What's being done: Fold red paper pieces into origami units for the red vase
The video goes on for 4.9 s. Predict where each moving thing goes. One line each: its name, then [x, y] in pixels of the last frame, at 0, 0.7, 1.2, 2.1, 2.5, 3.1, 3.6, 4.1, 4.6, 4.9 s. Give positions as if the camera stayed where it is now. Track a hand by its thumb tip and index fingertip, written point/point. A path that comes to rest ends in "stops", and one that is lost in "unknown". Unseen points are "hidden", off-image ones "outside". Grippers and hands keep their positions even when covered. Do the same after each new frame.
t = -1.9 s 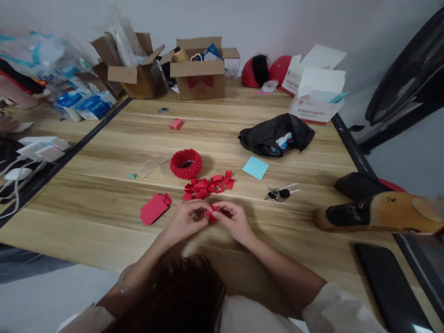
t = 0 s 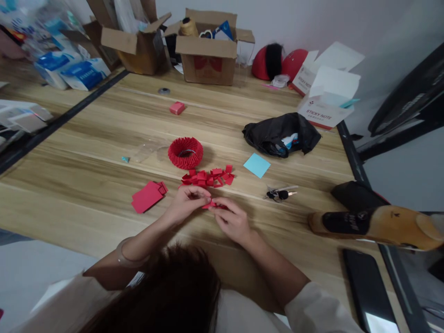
red folded paper piece: [210, 204] [214, 205] [216, 197] [215, 195] [215, 197] [215, 197] [214, 197] [213, 197] [215, 198] [215, 199]
right hand: [217, 214]/[206, 212] [215, 203]/[214, 209] [218, 204]/[219, 198] [218, 201]/[216, 198] [218, 201]/[217, 204] [219, 200]/[218, 201] [216, 210]/[210, 206] [220, 202]/[216, 200] [220, 200]/[218, 202] [218, 201]/[219, 204]

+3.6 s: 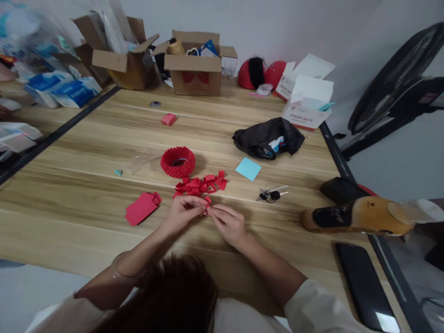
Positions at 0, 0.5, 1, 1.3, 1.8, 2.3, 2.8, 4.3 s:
right hand: [211, 216]/[205, 213] [213, 208]/[210, 206] [214, 205]/[212, 208] [212, 206]/[213, 210] [211, 214]/[204, 212] [211, 212]/[208, 214] [212, 206]/[211, 206] [212, 205]/[212, 207]

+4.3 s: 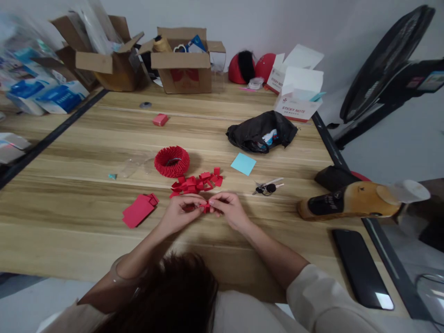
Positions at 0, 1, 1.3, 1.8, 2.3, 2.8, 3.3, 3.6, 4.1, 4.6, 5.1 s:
left hand: [205, 209]/[208, 207] [205, 211]/[209, 211] [204, 208]/[207, 207] [205, 207]/[208, 205] [205, 207]/[205, 206] [211, 212]/[206, 210] [205, 204]/[201, 198] [203, 205]/[203, 200] [202, 206]/[202, 205] [207, 209]/[208, 203] [205, 205]/[203, 203]

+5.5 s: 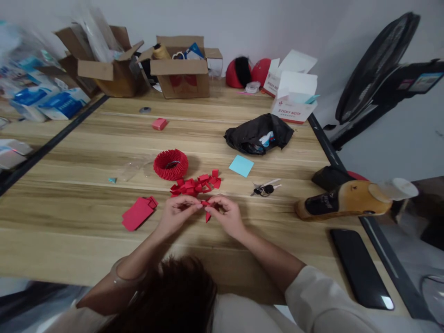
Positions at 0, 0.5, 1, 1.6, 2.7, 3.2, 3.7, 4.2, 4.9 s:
red folded paper piece: [205, 203] [205, 204] [207, 211] [200, 212] [207, 205] [205, 207] [205, 209] [205, 206] [208, 202]
red folded paper piece: hidden hidden [188, 193] [183, 191] [201, 205] [201, 209] [200, 208] [200, 206] [198, 204]
left hand: [202, 207]/[201, 206] [202, 209]/[202, 209] [189, 195]/[187, 190] [184, 193]/[184, 189] [199, 213]/[204, 214] [198, 212]/[203, 211] [199, 209]/[202, 209] [198, 209]/[203, 208] [197, 205]/[199, 205]
right hand: [206, 209]/[207, 205] [207, 207]/[208, 208] [199, 216]/[195, 206] [201, 214]/[192, 213] [208, 207]/[203, 204] [206, 208]/[202, 207] [205, 211]/[202, 210] [207, 207]/[207, 202] [208, 207]/[211, 196]

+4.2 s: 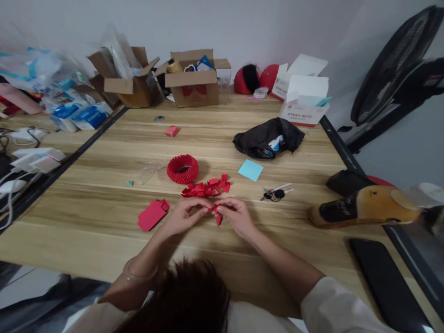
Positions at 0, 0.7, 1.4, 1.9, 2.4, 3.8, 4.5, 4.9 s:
left hand: [209, 211]/[213, 211] [207, 208]/[210, 208] [207, 206]/[207, 202] [207, 207]/[209, 201] [208, 207]/[209, 204] stops

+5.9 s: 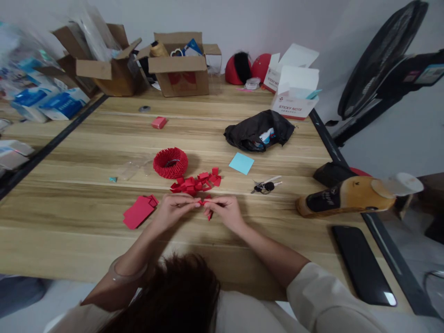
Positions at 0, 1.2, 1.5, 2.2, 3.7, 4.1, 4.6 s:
red folded paper piece: hidden hidden hidden hidden [187, 192] [175, 197] [202, 208]
left hand: [198, 207]/[201, 202] [200, 209]/[201, 206] [202, 208]/[202, 203] [198, 206]/[201, 205] [188, 190]/[191, 190] [185, 193]/[187, 192] [207, 216]/[206, 199]

